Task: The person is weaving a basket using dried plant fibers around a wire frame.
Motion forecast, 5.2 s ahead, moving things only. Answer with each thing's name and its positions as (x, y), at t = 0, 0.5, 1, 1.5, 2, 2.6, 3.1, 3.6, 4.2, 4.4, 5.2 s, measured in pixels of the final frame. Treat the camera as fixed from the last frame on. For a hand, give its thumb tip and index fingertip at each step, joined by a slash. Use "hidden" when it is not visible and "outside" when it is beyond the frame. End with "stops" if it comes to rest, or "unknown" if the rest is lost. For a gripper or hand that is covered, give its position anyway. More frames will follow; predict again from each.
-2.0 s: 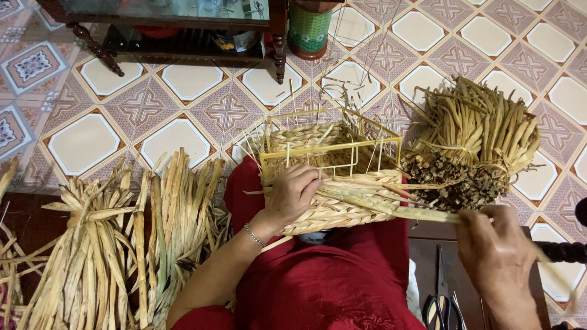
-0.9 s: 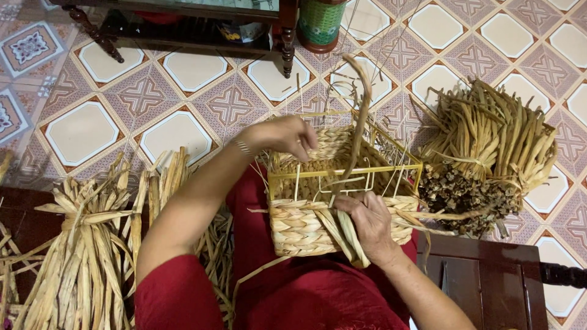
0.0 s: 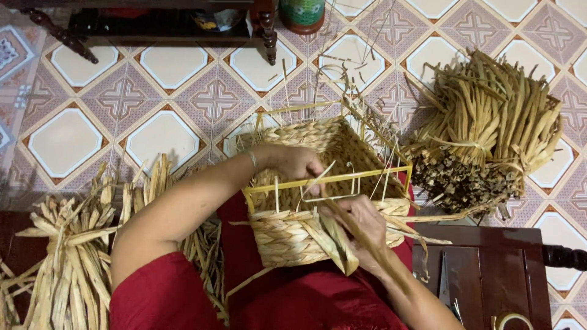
woven basket with yellow wire frame: (327, 188) (325, 186) (325, 186) (327, 190) (330, 186) (322, 193) (325, 187) (318, 180) (322, 180) (324, 181) (314, 178)
left hand: (316, 191)/(314, 192) (307, 133)/(291, 134) (271, 109)/(259, 109) (295, 125)/(286, 142) (342, 187)/(330, 185) (345, 192)/(358, 191) (317, 113)/(326, 105) (308, 200)/(312, 182) (307, 185)/(318, 181) (303, 189)/(323, 184) (318, 180)/(315, 184)
right hand: (329, 217)/(333, 212) (321, 234)/(327, 217) (315, 228)/(315, 213) (315, 226)/(314, 213) (322, 227)/(325, 223) (363, 207)/(368, 191) (365, 215)/(362, 208) (340, 160)/(342, 159) (390, 203)/(375, 197) (371, 220)/(373, 211) (473, 197)/(499, 195)

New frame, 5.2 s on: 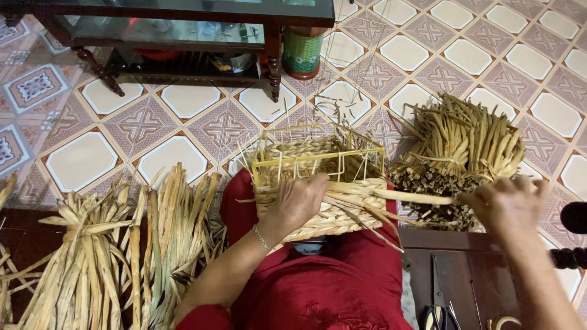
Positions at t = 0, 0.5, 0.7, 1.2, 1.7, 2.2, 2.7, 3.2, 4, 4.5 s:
left hand: (322, 182)/(319, 187) (338, 175)/(337, 178) (329, 186)/(341, 175) (347, 193)/(344, 175) (337, 192)/(334, 190) (341, 178)/(340, 176) (348, 185)/(351, 178) (348, 211)/(360, 191) (350, 194)/(348, 195) (351, 169)/(350, 168)
right hand: (459, 197)/(481, 194) (365, 208)/(368, 198) (373, 199)/(372, 195) (365, 176)/(363, 173) (356, 184)/(367, 181) (367, 195)/(375, 195) (372, 226)/(378, 222) (380, 192)/(384, 185) (363, 179)/(383, 174) (375, 181)/(385, 181)

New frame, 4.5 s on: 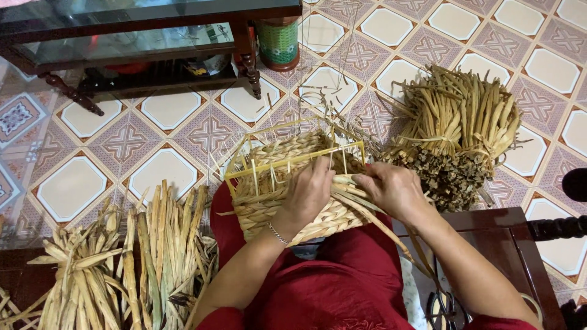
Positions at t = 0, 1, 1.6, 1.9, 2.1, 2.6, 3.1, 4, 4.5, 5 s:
left hand: (331, 169)/(330, 168) (352, 200)/(347, 195) (345, 188)/(342, 188) (345, 196)/(339, 196) (341, 173)/(339, 173) (343, 164)/(345, 148) (356, 184)/(365, 165) (370, 178)/(352, 173) (343, 198)/(342, 184) (292, 216)/(291, 210)
right hand: (357, 178)/(368, 177) (353, 171)/(351, 168) (356, 181)/(358, 167) (351, 169)/(367, 168) (360, 174)/(374, 172) (363, 203)/(383, 194) (412, 165)/(420, 162) (361, 154)/(363, 152) (376, 157)/(384, 153) (379, 145)/(371, 148)

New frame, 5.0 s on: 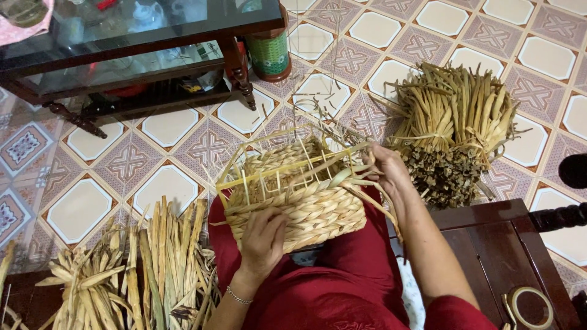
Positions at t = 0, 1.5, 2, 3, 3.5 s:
left hand: (287, 220)/(285, 215) (325, 202)/(333, 187) (317, 196)/(329, 183) (355, 223)/(356, 208) (338, 179)/(340, 169)
right hand: (372, 144)/(364, 147) (320, 232)/(323, 218) (357, 176)/(352, 171) (351, 154)/(353, 150) (344, 163)/(340, 165)

